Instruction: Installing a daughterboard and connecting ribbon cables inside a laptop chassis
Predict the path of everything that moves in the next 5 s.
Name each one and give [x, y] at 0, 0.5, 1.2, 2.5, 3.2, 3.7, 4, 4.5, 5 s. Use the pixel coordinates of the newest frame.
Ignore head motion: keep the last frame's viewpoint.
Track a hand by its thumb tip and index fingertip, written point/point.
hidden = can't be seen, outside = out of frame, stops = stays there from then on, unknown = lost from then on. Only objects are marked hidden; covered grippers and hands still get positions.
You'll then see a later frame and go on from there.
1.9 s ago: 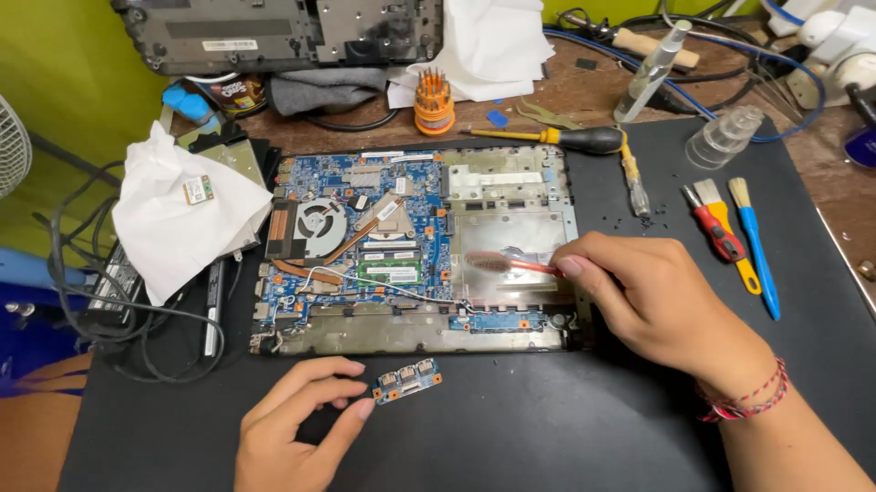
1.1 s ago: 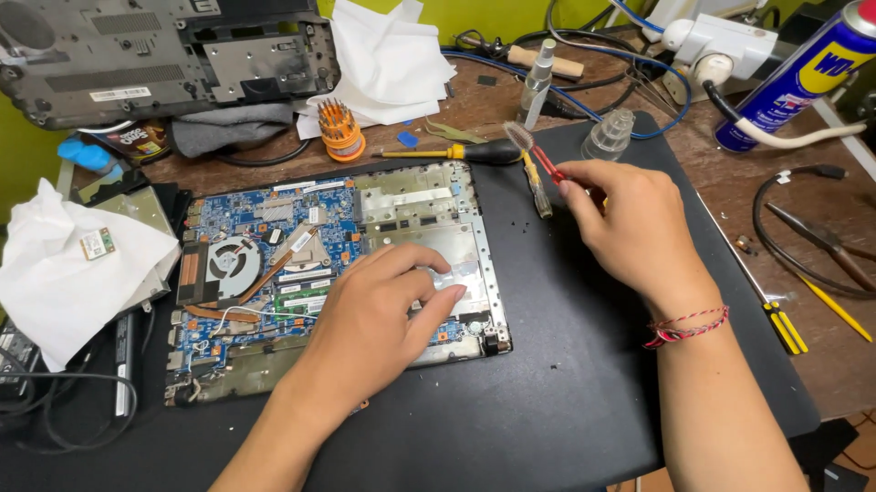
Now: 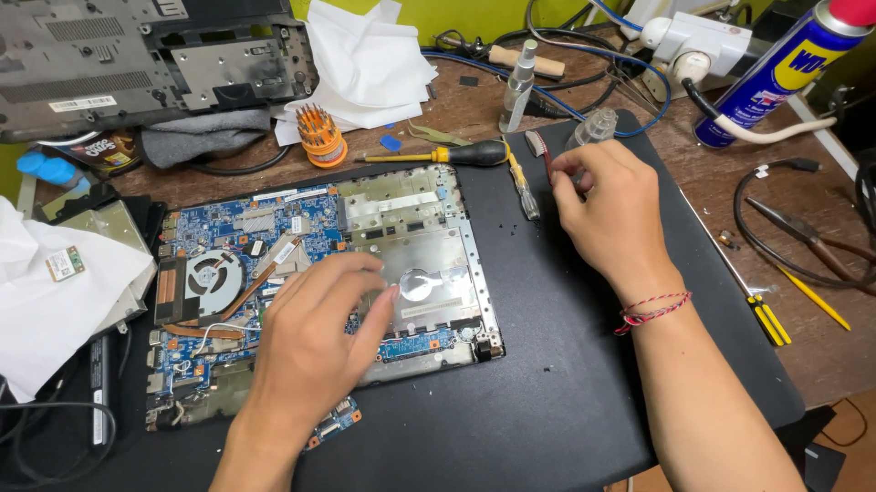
red toothbrush: [552, 172] [555, 192] stops
small blue USB daughterboard: [330, 422] [330, 422] [320, 423] [391, 302] [397, 286] [405, 304] stops
left hand: [392, 294]/[382, 286] [325, 356]/[319, 354] [328, 440]/[307, 419] [404, 313]/[379, 295] [401, 313]/[375, 265] [406, 319]/[380, 295] [399, 321]/[386, 293] stops
right hand: [563, 179]/[553, 173] [466, 247]/[470, 252] [456, 257]/[456, 258] [421, 311]/[412, 279] [418, 302]/[417, 265] [414, 313]/[412, 282] [410, 310]/[411, 282] stops

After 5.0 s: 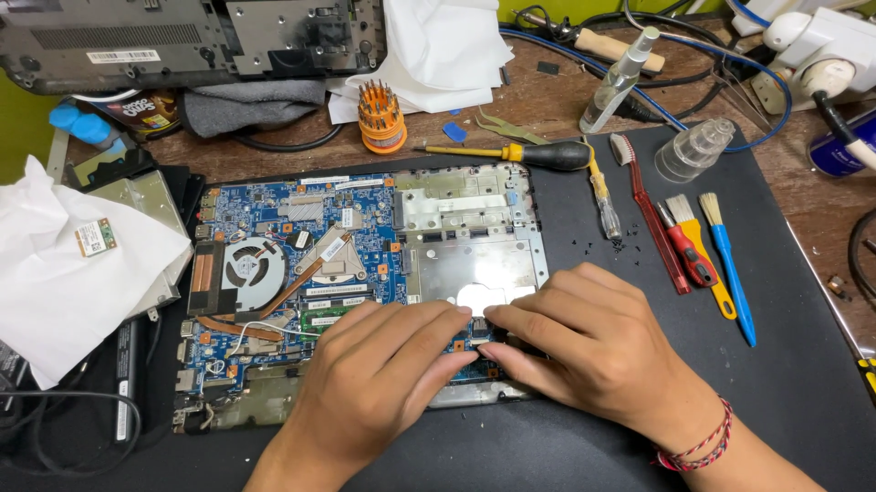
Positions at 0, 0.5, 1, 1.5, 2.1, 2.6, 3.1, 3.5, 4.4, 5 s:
small blue USB daughterboard: [479, 332] [477, 331] [479, 339] [480, 340] [478, 351] [477, 355] [474, 347] [478, 355] stops
left hand: [471, 352]/[465, 317] [471, 352]/[465, 317] [474, 360]/[464, 326] [477, 358]/[463, 327] [498, 377]/[458, 331] [479, 365]/[465, 325] [475, 356]/[468, 304] [476, 360]/[478, 306] [472, 365]/[483, 315] [467, 373]/[482, 328]
right hand: [482, 345]/[494, 316] [483, 344]/[490, 314] [490, 355]/[500, 320] [489, 357]/[500, 314] [491, 375]/[510, 329] [501, 381]/[506, 346] [492, 360]/[484, 330] [489, 366]/[485, 339] [494, 370]/[493, 332] [495, 377]/[503, 342]

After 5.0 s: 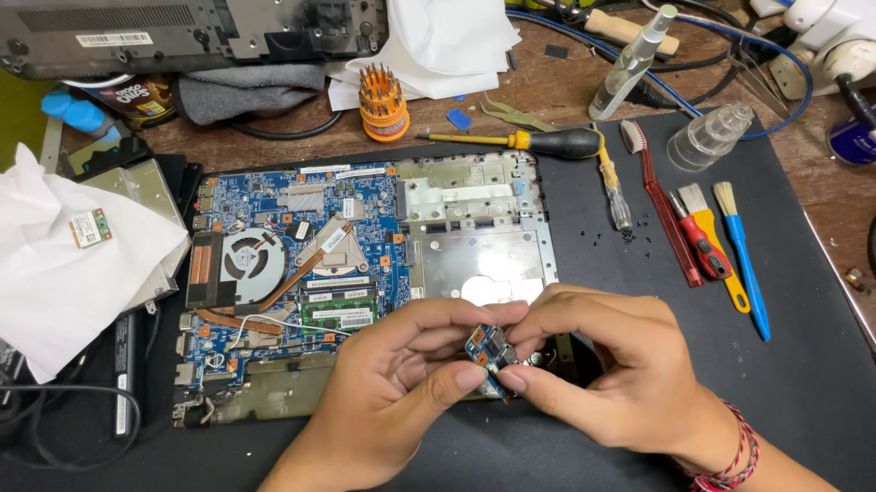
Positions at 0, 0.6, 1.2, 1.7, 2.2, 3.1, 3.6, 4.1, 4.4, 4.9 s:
small blue USB daughterboard: [491, 355] [494, 357] [496, 360] [500, 361] [500, 361] [488, 370] [491, 378] [498, 384] [497, 383] [487, 370]
left hand: [477, 370]/[491, 323] [482, 372]/[493, 321] [486, 376]/[499, 322] [494, 375]/[504, 326] [491, 375]/[500, 326] [472, 359]/[490, 307] [487, 373]/[492, 325] [494, 376]/[503, 329] [495, 374]/[504, 328] [458, 361]/[489, 301]
right hand: [505, 374]/[513, 336] [504, 383]/[515, 342] [509, 369]/[518, 345] [505, 381]/[523, 347] [506, 381]/[521, 350] [511, 374]/[516, 325] [500, 395]/[501, 368] [503, 395]/[501, 371] [498, 402]/[503, 377] [521, 416]/[531, 350]

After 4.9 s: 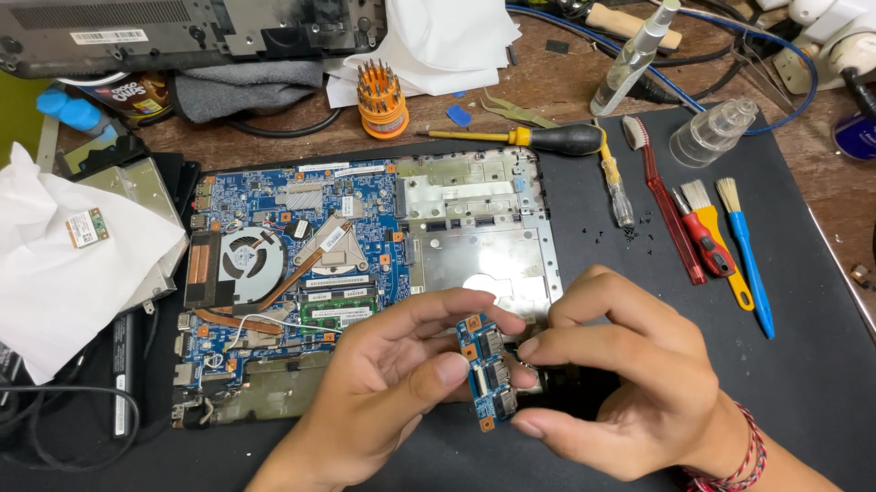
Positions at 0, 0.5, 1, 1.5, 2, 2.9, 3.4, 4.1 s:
small blue USB daughterboard: [487, 370] [485, 367] [488, 355] [495, 375] [498, 381] [490, 345] [499, 331] [493, 334]
left hand: [458, 362]/[489, 301] [466, 371]/[493, 322] [472, 369]/[487, 313] [481, 369]/[491, 321] [490, 373]/[497, 328] [472, 365]/[478, 311] [471, 343]/[470, 301] [483, 357]/[483, 313]
right hand: [522, 417]/[532, 351] [512, 430]/[503, 381] [509, 419]/[501, 379] [514, 392]/[502, 364] [511, 400]/[507, 374] [515, 389]/[522, 304] [524, 352]/[517, 312] [528, 347]/[513, 302]

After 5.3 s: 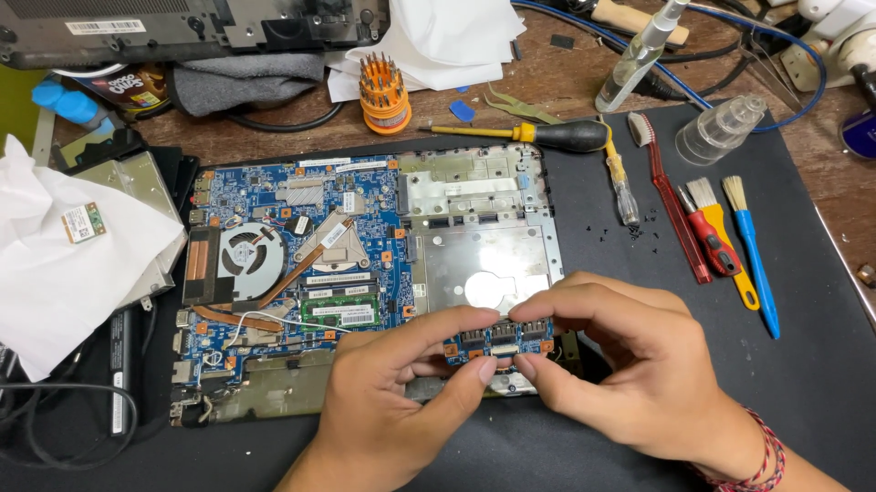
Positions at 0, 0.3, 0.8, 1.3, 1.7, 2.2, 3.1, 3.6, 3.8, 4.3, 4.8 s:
small blue USB daughterboard: [500, 340] [500, 338] [499, 341] [504, 346] [514, 355] [513, 357] [511, 374] stops
left hand: [490, 362]/[491, 318] [487, 366]/[490, 311] [491, 366]/[484, 305] [504, 374]/[501, 313] [512, 370]/[519, 314] [503, 364]/[519, 312] [506, 371]/[516, 327] [507, 372]/[517, 329] [499, 368]/[514, 324] [496, 376]/[520, 327] [492, 372]/[523, 324]
right hand: [517, 355]/[514, 312] [516, 351]/[515, 311] [514, 355]/[521, 315] [517, 366]/[527, 340] [514, 383]/[527, 353] [513, 383]/[527, 366] [519, 384]/[526, 387] [516, 379]/[527, 386] [510, 381]/[523, 383] [519, 389]/[539, 384] [519, 389]/[540, 384]

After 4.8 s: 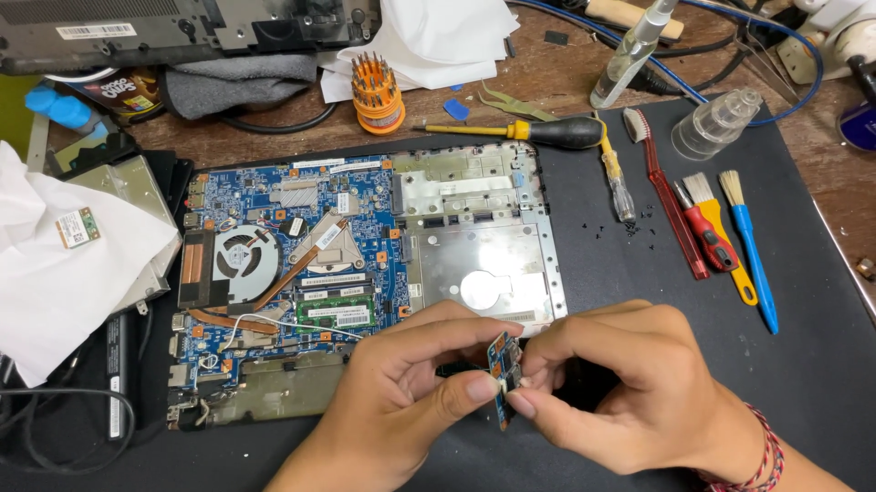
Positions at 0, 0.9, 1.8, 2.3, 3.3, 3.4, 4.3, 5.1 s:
left hand: [485, 373]/[517, 324] [495, 377]/[518, 328] [495, 380]/[516, 328] [496, 378]/[514, 329] [475, 374]/[519, 332] [473, 377]/[520, 332] [491, 357]/[508, 320] [491, 359]/[510, 318]
right hand: [514, 390]/[535, 385] [512, 393]/[537, 385] [510, 387]/[531, 383] [513, 390]/[534, 385] [521, 416]/[536, 393] [523, 413]/[534, 396] [506, 376]/[522, 368] [511, 373]/[520, 372]

